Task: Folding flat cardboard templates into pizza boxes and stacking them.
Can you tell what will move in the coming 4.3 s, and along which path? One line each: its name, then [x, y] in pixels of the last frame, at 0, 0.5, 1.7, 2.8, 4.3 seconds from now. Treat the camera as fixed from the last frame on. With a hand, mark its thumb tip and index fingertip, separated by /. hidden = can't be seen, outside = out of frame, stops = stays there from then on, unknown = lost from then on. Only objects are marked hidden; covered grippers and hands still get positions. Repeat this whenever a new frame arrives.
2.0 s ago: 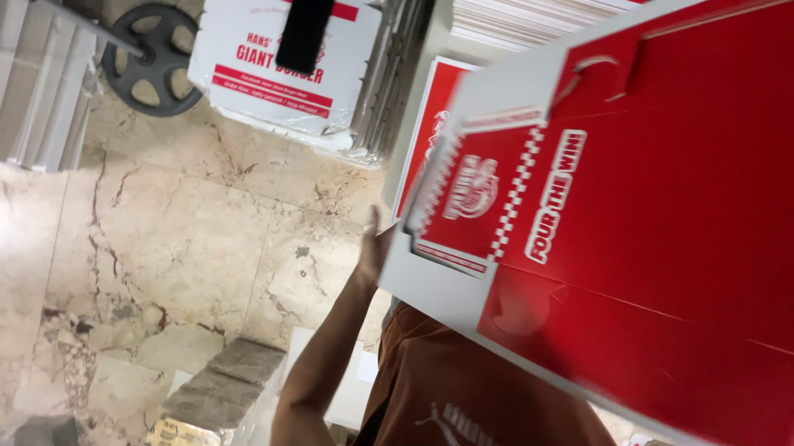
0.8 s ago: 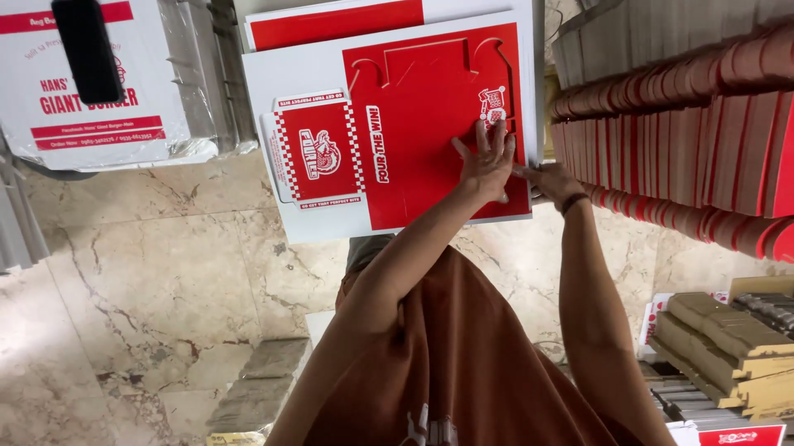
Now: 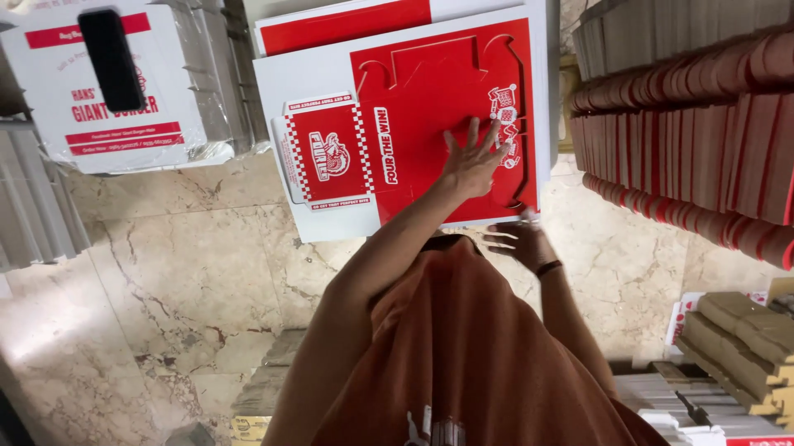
left hand: [487, 181]/[505, 146] [479, 189]/[513, 147] [411, 198]/[433, 159] [438, 200]/[438, 134] [356, 248]/[365, 202]
right hand: [527, 199]/[502, 218] [507, 194]/[507, 202] [478, 210]/[456, 225] [431, 203]/[421, 222] [391, 210]/[395, 236]

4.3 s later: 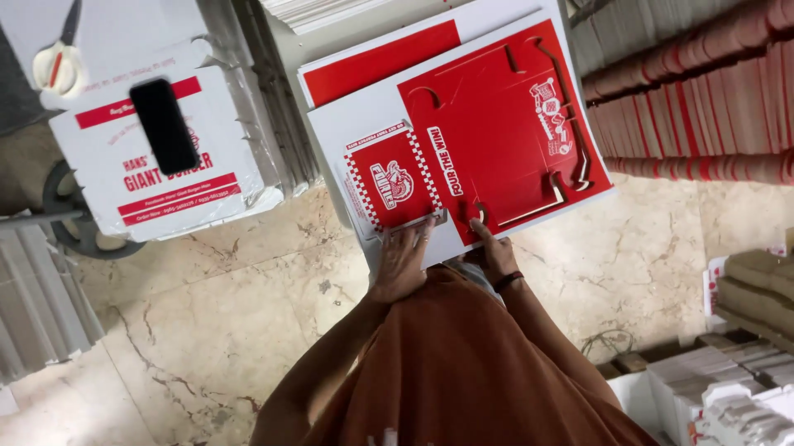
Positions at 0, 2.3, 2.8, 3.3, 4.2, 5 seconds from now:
red and white cardboard offcut frames: [459, 144] hidden [535, 125] [483, 134] [450, 158] [477, 164]

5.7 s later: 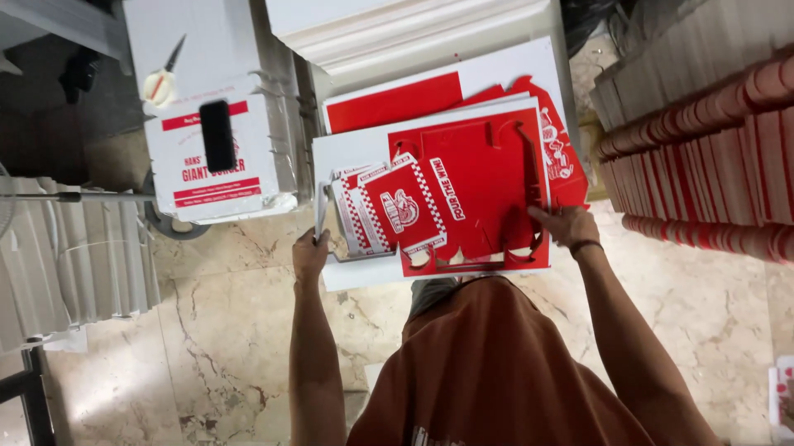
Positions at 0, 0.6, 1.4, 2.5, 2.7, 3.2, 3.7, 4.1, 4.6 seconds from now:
red and white cardboard offcut frames: [432, 195] [430, 196] [427, 192] [439, 196] [443, 198] [433, 201] [443, 212] [449, 170] [433, 164]
left hand: [328, 232]/[321, 230] [331, 231]/[316, 214] [324, 179]/[331, 127] [302, 222]/[299, 208] [326, 228]/[338, 223] [337, 270]/[339, 264] [294, 281]/[294, 272] [334, 236]/[337, 231] [359, 265]/[352, 217]
right hand: [527, 211]/[550, 231] [531, 189]/[552, 160] [505, 124]/[502, 93] [505, 133]/[494, 105] [508, 134]/[502, 104] [506, 132]/[497, 107] [546, 104]/[531, 77] [525, 84]/[519, 56] [530, 177]/[535, 141]

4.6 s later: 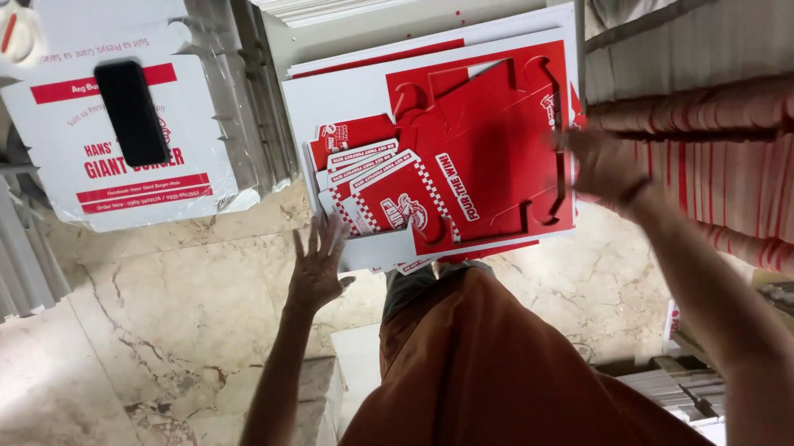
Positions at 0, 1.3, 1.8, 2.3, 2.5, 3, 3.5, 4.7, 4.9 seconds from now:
red and white cardboard offcut frames: [434, 155] [444, 145] [454, 155] [458, 171] [475, 189] outside outside outside outside
left hand: [354, 276]/[344, 225] [326, 204]/[325, 203] [325, 203]/[320, 200] [319, 191]/[313, 192] [321, 210]/[314, 207] outside outside outside outside
right hand: [548, 177]/[555, 135] [565, 161]/[575, 162] [553, 139]/[583, 141] [571, 133]/[587, 142] [581, 144]/[603, 152] outside outside outside outside

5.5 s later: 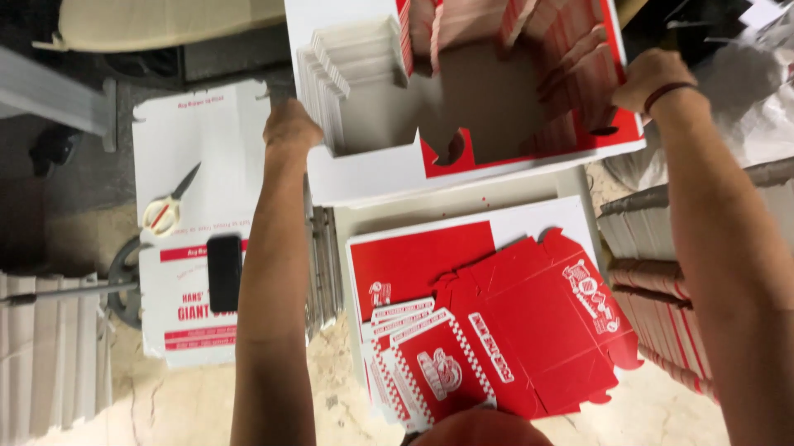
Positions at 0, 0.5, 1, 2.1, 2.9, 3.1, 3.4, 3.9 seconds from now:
red and white pizza box blanks: [502, 337] [493, 335] [477, 330] [465, 359] [452, 341] [476, 346] [485, 332] [476, 322]
red and white cardboard offcut frames: [462, 81] [441, 92] stops
left hand: [306, 141]/[306, 137] [399, 369]/[353, 339] [395, 368]/[351, 344] [348, 361]/[335, 312] [340, 334]/[313, 285] [348, 338]/[314, 282] [341, 327]/[296, 281] [341, 306]/[320, 266]
right hand: [623, 91]/[630, 108] [575, 322]/[610, 290] [550, 341]/[583, 329] [591, 422]/[588, 397] [571, 403]/[594, 358] [587, 411]/[628, 366] [596, 401]/[630, 370] [575, 403]/[577, 382]

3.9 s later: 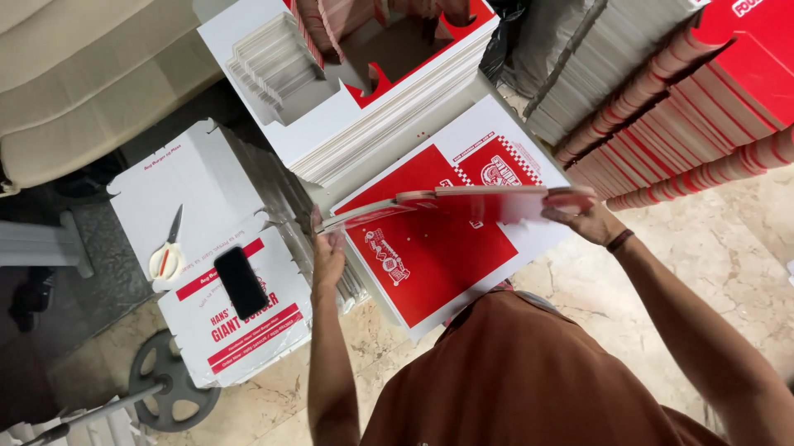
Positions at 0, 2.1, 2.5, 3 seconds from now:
red and white pizza box blanks: [453, 204] outside hidden hidden
red and white printed cardboard sheets: [449, 217] [449, 217] [466, 203] [464, 206]
left hand: [342, 233]/[312, 210] [590, 28]/outside [431, 303]/[396, 302] [425, 311]/[398, 310]

